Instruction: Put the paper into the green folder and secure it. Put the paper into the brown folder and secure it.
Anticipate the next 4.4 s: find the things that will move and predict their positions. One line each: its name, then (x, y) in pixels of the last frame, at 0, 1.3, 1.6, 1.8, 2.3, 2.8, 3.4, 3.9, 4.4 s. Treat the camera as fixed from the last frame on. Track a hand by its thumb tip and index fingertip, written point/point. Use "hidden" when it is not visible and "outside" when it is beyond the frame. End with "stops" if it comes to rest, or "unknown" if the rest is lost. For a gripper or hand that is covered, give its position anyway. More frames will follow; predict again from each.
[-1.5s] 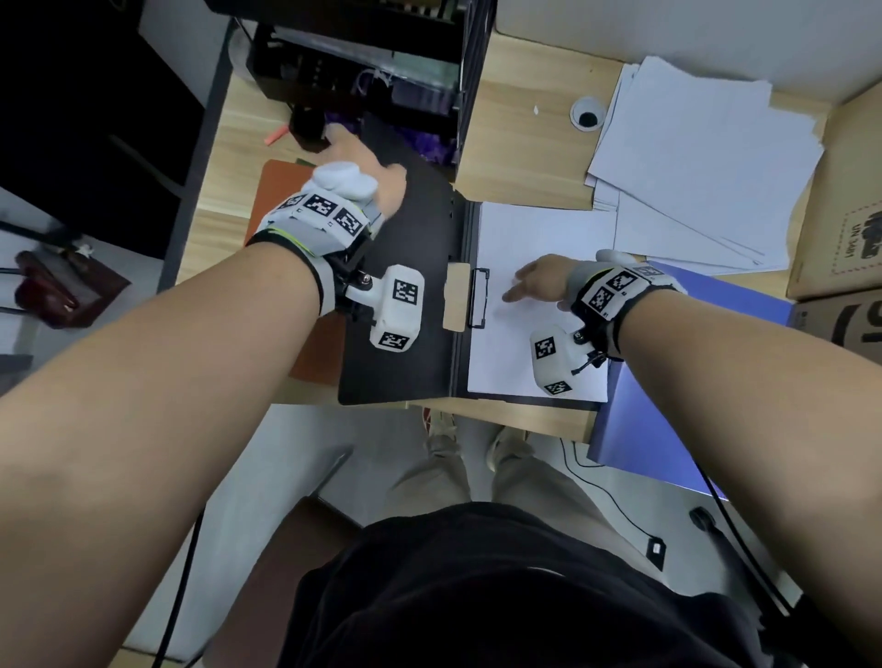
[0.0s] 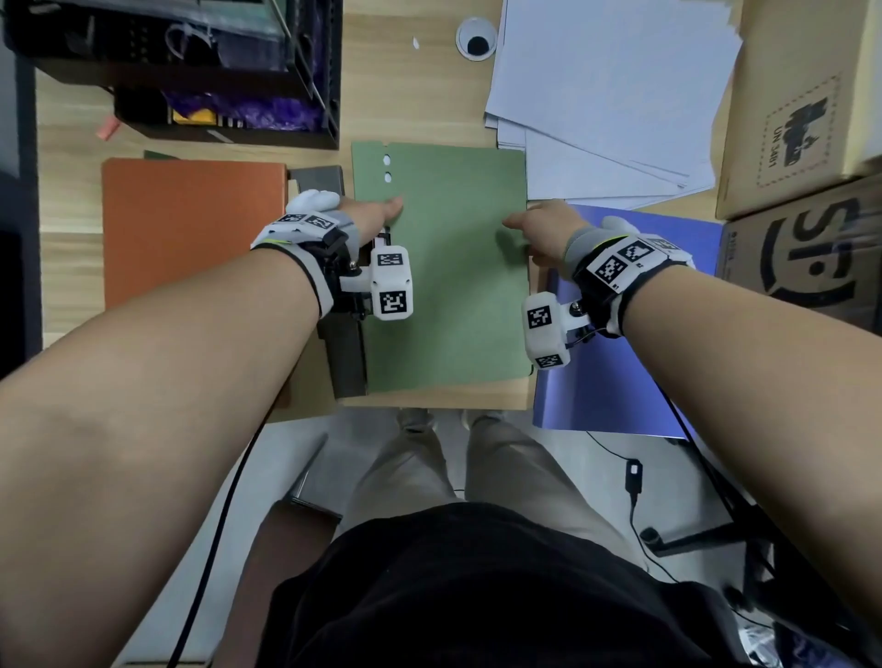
green folder: (444, 264) (618, 316) (630, 317) (627, 314) (624, 232) stops
brown folder: (190, 234) (190, 234) (190, 234) (190, 234) (190, 234) (203, 252) (222, 267) (224, 242) (247, 242)
left hand: (403, 195)/(354, 220) (571, 268)/(562, 268) (575, 279)/(562, 281) (566, 267)/(554, 252) (393, 209)/(389, 197) (279, 286)/(192, 248) (196, 245)/(111, 272) unknown
right hand: (505, 220)/(509, 229) (671, 258)/(697, 248) (668, 259)/(706, 240) (660, 247)/(693, 230) (471, 196)/(468, 207) (318, 260)/(322, 262) (278, 266)/(297, 269) (320, 232)/(325, 241) (330, 270)/(331, 273)

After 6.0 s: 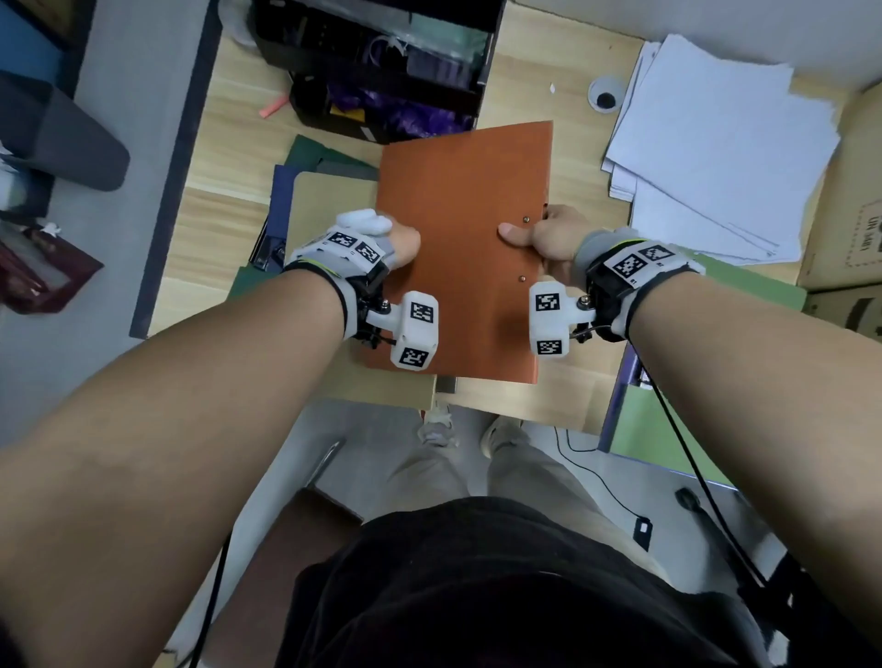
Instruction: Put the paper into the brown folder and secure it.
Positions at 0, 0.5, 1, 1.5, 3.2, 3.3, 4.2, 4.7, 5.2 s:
brown folder: (459, 251) (644, 186) (591, 259) (570, 274) hidden (541, 304) stops
white paper sheets: (719, 145) (719, 145) (719, 145) (719, 145) (719, 145) (719, 145) (729, 130) (739, 133) (684, 139)
left hand: (308, 207)/(335, 215) (730, 125)/(619, 206) (559, 222)/(513, 234) (527, 275)/(486, 265) unknown
right hand: (493, 230)/(507, 234) (627, 204)/(610, 193) (637, 282)/(638, 277) (632, 284)/(634, 279) (606, 236)/(603, 253) (648, 213)/(649, 221) (714, 173)/(711, 184) (727, 189)/(741, 187) (731, 202)/(727, 200)

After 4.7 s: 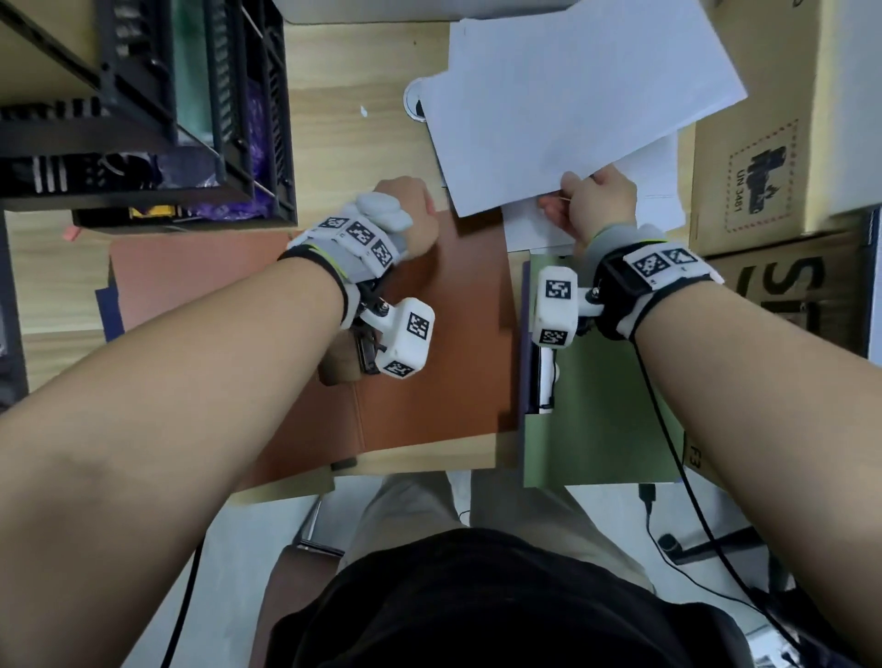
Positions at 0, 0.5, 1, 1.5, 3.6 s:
white paper sheets: (579, 103) (498, 151) (421, 232) (410, 233) (437, 320)
left hand: (420, 210)/(427, 212) (394, 217)/(349, 151) (345, 243)/(323, 222) (348, 275)/(333, 253) (362, 343)/(351, 338)
right hand: (568, 185)/(576, 184) (552, 219)/(543, 222) (474, 249)/(474, 221) (470, 258)/(466, 235) (469, 323)/(489, 318)

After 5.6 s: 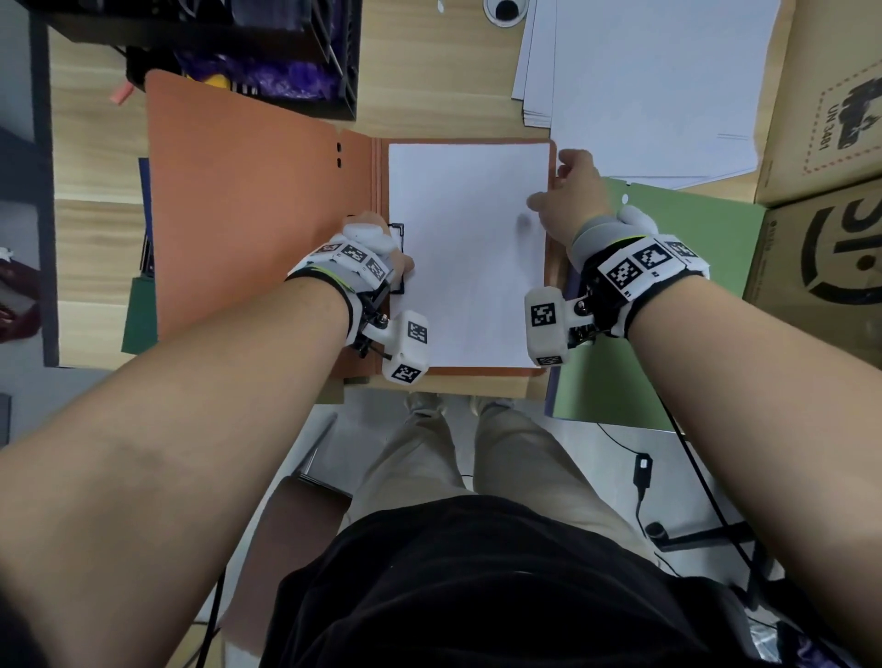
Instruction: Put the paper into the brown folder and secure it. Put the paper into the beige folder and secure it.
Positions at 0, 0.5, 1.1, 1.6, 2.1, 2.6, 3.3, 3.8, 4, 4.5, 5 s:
brown folder: (289, 207) (291, 206) (256, 245) (437, 271) (469, 267) (488, 236) (666, 306) (700, 317) (716, 325) (617, 408) (617, 408)
beige folder: (331, 391) (331, 391) (331, 391) (331, 391) (331, 391) (331, 391) (331, 391) (331, 391) (331, 391) (331, 391) (267, 264)
left hand: (411, 262)/(391, 252) (263, 194)/(242, 170) (246, 139)/(204, 123) (459, 153)/(413, 200) (430, 248)/(395, 240) (466, 158)/(409, 177) (599, 287)/(561, 271) (604, 288)/(569, 268) (566, 239)/(553, 211) (328, 248)/(299, 225) (261, 271)/(183, 269)
right hand: (538, 196)/(561, 158) (465, 240)/(473, 237) (439, 258)/(462, 252) (552, 131)/(519, 200) (515, 243)/(528, 243) (537, 203)/(569, 192) (693, 274)/(714, 280) (689, 266)/(744, 253) (675, 225)/(674, 213) (427, 222)/(426, 227) (341, 261)/(354, 263)

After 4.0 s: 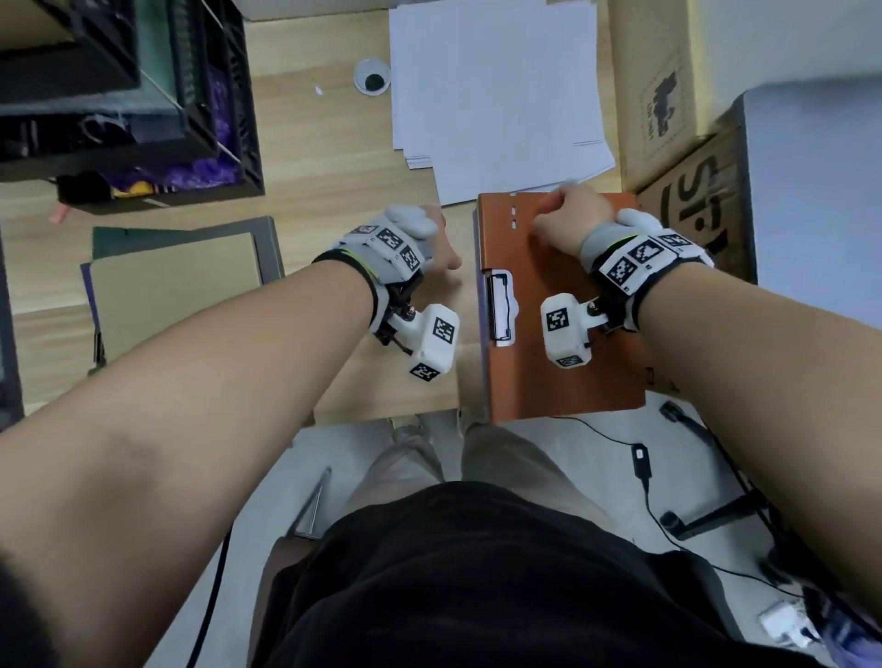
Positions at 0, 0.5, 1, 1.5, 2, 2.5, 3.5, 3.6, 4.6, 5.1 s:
brown folder: (558, 300) (563, 346) stops
beige folder: (176, 289) (176, 289) (207, 332) (300, 298) (343, 165) (381, 257) (359, 279) (341, 273) (278, 298) (361, 311)
left hand: (457, 255)/(438, 234) (250, 307)/(219, 293) (195, 340)/(127, 353) (264, 297)/(212, 301) (376, 167)/(356, 196) (318, 241)/(301, 239) (327, 251)/(302, 254) (335, 223)/(301, 229) (222, 324)/(226, 286) (306, 232)/(312, 225)
right hand: (542, 224)/(542, 213) (323, 266)/(322, 271) (261, 316)/(277, 315) (306, 255)/(327, 260) (333, 138)/(346, 173) (420, 227)/(444, 231) (387, 222)/(397, 221) (354, 186)/(366, 205) (363, 282)/(384, 283) (400, 189)/(404, 193)

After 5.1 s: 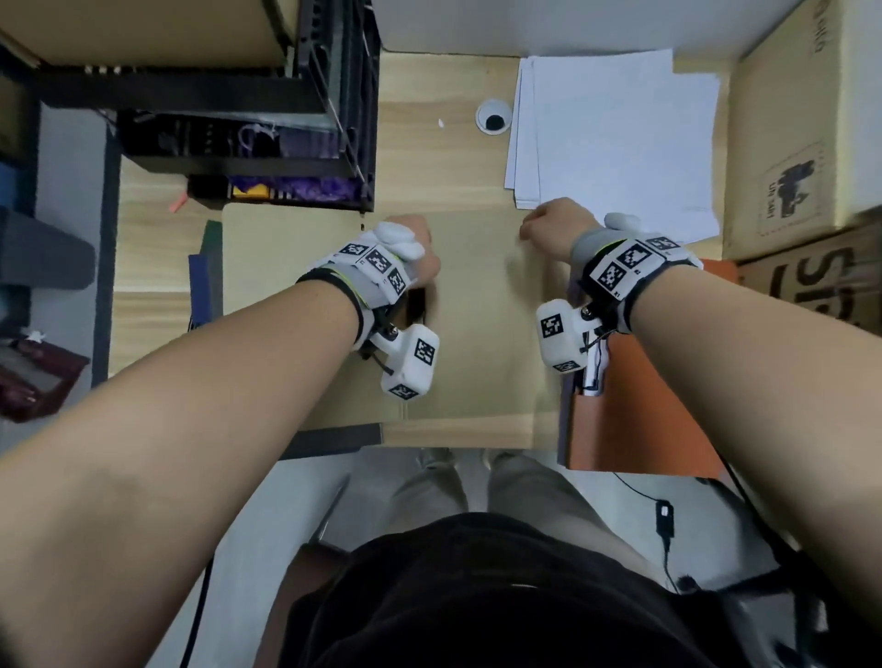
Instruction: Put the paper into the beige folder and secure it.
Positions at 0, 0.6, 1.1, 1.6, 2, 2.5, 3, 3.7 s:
white paper sheets: (620, 145) (630, 138) (632, 139) (564, 136) (504, 145) (503, 216) (506, 229) (501, 300)
left hand: (427, 257)/(433, 251) (576, 230)/(547, 235) (571, 206)/(554, 187) (481, 206)/(483, 186) (430, 239)/(421, 211) (435, 231)/(419, 206) (429, 239)/(426, 255) (436, 309)/(412, 301)
right hand: (528, 231)/(525, 234) (602, 219)/(594, 222) (615, 209)/(594, 196) (604, 184)/(622, 167) (556, 197)/(557, 187) (547, 234)/(550, 210) (535, 224)/(552, 233) (536, 288)/(559, 293)

